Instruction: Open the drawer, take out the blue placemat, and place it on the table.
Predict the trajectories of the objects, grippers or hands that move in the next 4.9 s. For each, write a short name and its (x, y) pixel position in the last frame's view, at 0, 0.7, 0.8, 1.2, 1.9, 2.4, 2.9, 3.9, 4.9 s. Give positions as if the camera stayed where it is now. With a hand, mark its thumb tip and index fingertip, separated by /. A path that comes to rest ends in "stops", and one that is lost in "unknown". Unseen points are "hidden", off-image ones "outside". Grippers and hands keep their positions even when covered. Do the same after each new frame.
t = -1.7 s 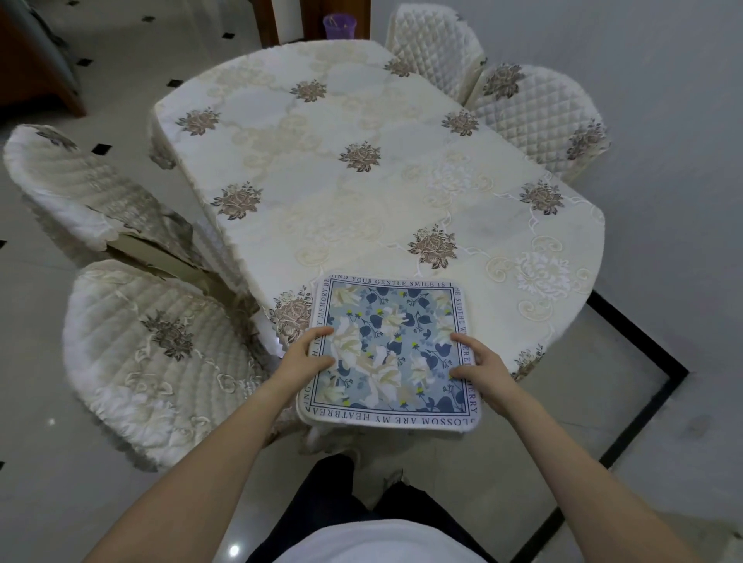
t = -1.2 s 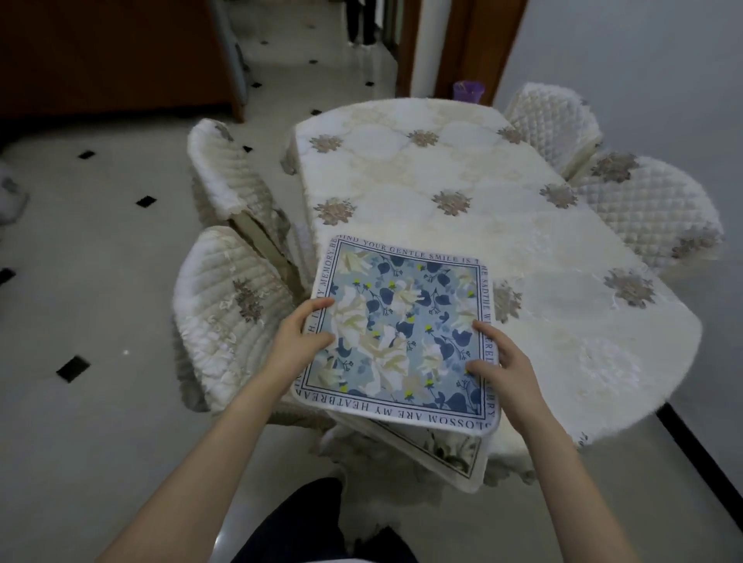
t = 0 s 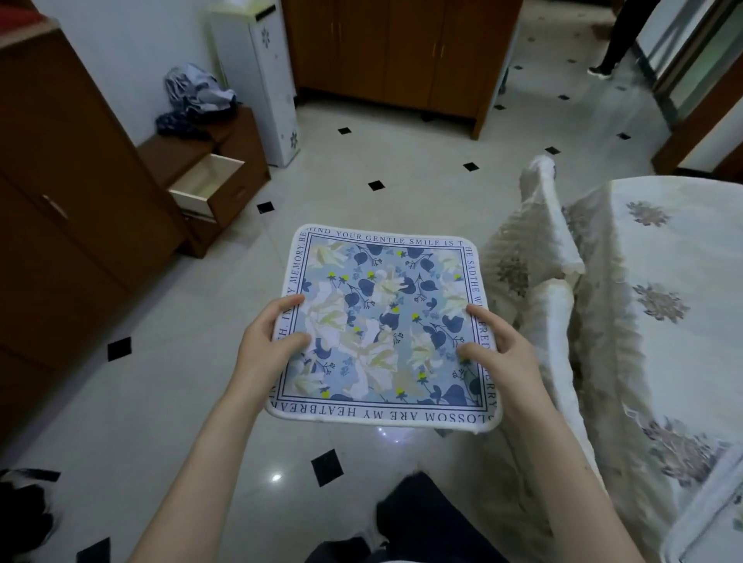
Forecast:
blue floral placemat: (384, 324) (383, 183) (386, 174) (414, 125) (520, 92) (575, 86) (639, 81) outside outside
left hand: (306, 338)/(306, 298) (334, 167)/(331, 142) (339, 158)/(339, 135) (375, 101)/(381, 82) (492, 64)/(505, 51) (555, 59)/(570, 49) (630, 57)/(649, 48) outside outside
right hand: (458, 351)/(466, 307) (430, 182)/(438, 158) (431, 172)/(439, 150) (444, 122)/(457, 108) (535, 93)/(555, 83) (584, 88)/(605, 82) (635, 83)/(659, 80) outside (721, 183)/(728, 188)

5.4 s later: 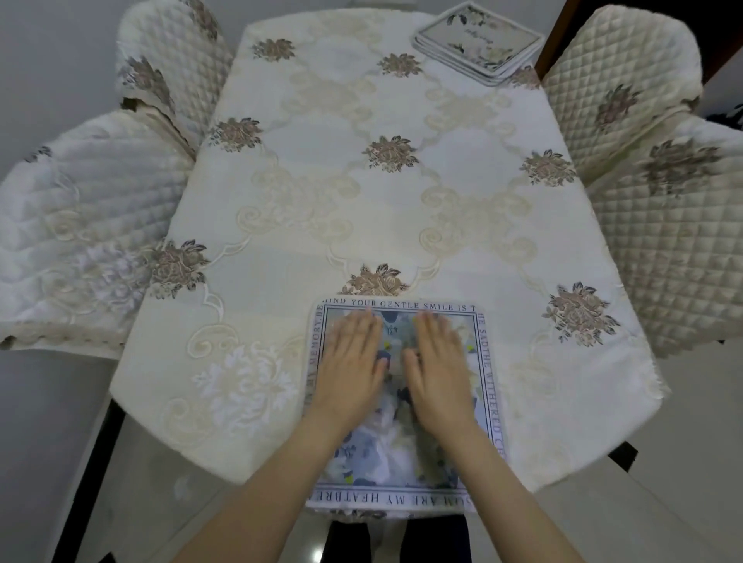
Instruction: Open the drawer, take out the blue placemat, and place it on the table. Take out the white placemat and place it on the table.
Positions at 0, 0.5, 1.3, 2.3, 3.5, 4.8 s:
left hand: (380, 357)/(374, 322) (352, 333)/(339, 294) (349, 423)/(335, 377) outside outside outside
right hand: (410, 346)/(422, 311) (460, 325)/(474, 298) (450, 421)/(468, 381) outside outside outside

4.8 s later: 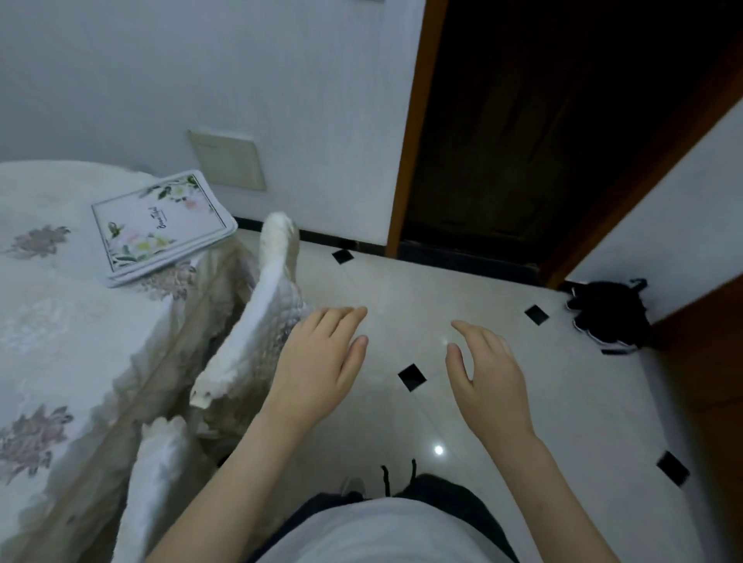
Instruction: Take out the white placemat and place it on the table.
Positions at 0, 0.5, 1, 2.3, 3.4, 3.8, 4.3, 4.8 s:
white 'Beautiful' floral placemat: (160, 221) (160, 221) (160, 221) (160, 221) (161, 210) (151, 204) (121, 167) (187, 158)
left hand: (362, 335)/(361, 313) (350, 204)/(343, 201) (331, 138)/(321, 143) (156, 144)/(145, 163) (179, 215)/(154, 219) (172, 209)/(144, 212) (157, 168)/(129, 166) (244, 139)/(231, 148)
right hand: (453, 348)/(453, 325) (404, 201)/(400, 190) (367, 131)/(358, 128) (145, 120)/(134, 131) (157, 174)/(131, 181) (149, 167)/(119, 172) (111, 127)/(70, 123) (150, 122)/(113, 116)

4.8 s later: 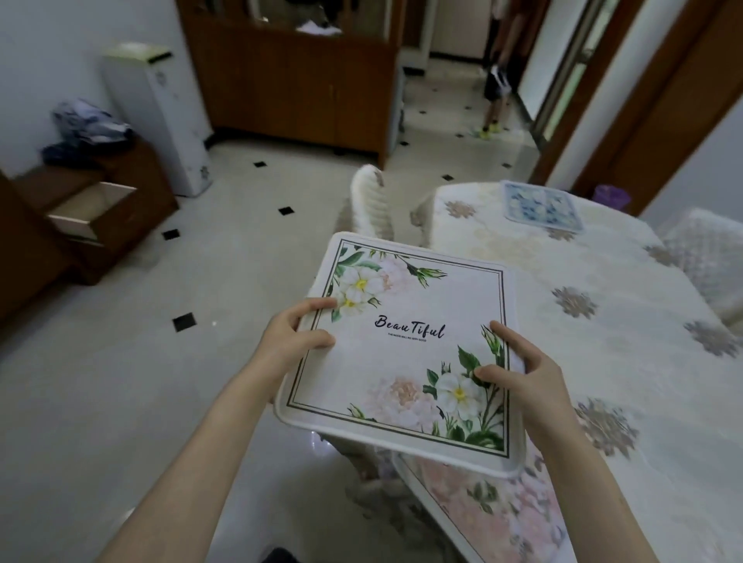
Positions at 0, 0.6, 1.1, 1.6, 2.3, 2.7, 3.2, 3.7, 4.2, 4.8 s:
white 'Beautiful' floral placemat: (406, 341) (200, 277) (223, 219) (274, 170) (350, 147) (395, 162) (432, 177) (470, 227) (469, 242) (470, 245)
left hand: (331, 342)/(338, 305) (121, 270)/(132, 240) (167, 210)/(176, 187) (233, 157)/(243, 142) (331, 119)/(346, 116) (384, 136)/(398, 131) (427, 153)/(442, 148) (464, 201)/(479, 201) (464, 215)/(478, 216) (486, 236)/(506, 233)
right hand: (475, 373)/(489, 321) (241, 296)/(260, 254) (251, 231)/(268, 200) (295, 177)/(310, 155) (350, 158)/(370, 146) (389, 168)/(410, 162) (423, 181)/(445, 177) (460, 228)/(481, 234) (462, 247)/(482, 250) (489, 218)/(505, 231)

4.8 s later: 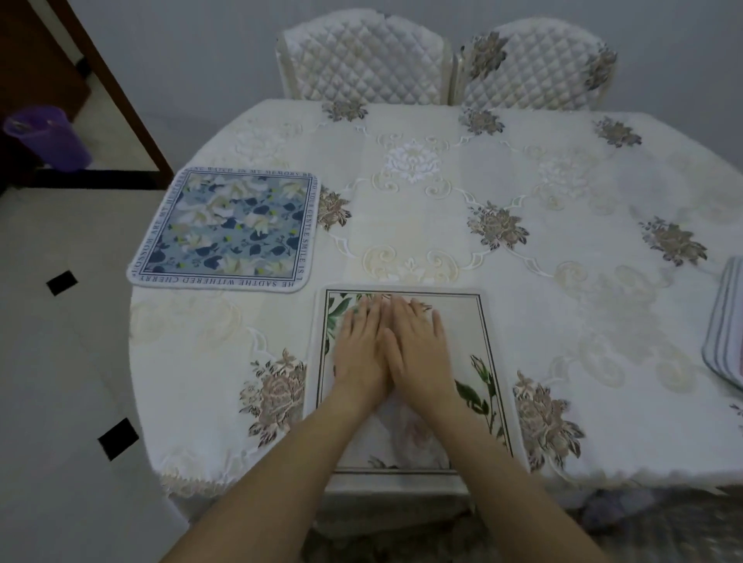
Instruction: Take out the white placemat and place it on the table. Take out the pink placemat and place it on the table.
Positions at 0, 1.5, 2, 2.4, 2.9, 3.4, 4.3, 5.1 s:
left hand: (396, 339)/(383, 297) (354, 422)/(340, 379) (339, 512)/(350, 460) outside unknown
right hand: (386, 329)/(394, 297) (446, 412)/(449, 365) (579, 503)/(553, 455) outside unknown

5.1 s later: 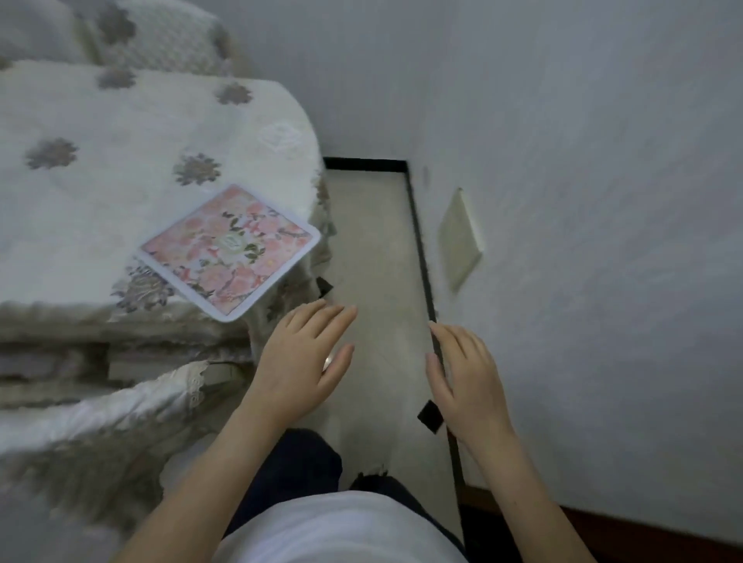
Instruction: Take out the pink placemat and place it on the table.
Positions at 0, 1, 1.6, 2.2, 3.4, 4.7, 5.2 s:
pink floral placemat: (230, 247) (230, 247) (235, 246) (236, 245) (200, 286) outside outside
left hand: (348, 340)/(350, 310) (256, 240)/(246, 234) (212, 260)/(179, 255) (201, 268)/(181, 257) (224, 315)/(191, 322) outside unknown
right hand: (431, 352)/(429, 326) (299, 187)/(290, 191) (271, 204)/(260, 197) (271, 206)/(259, 197) (211, 215)/(179, 208) outside outside

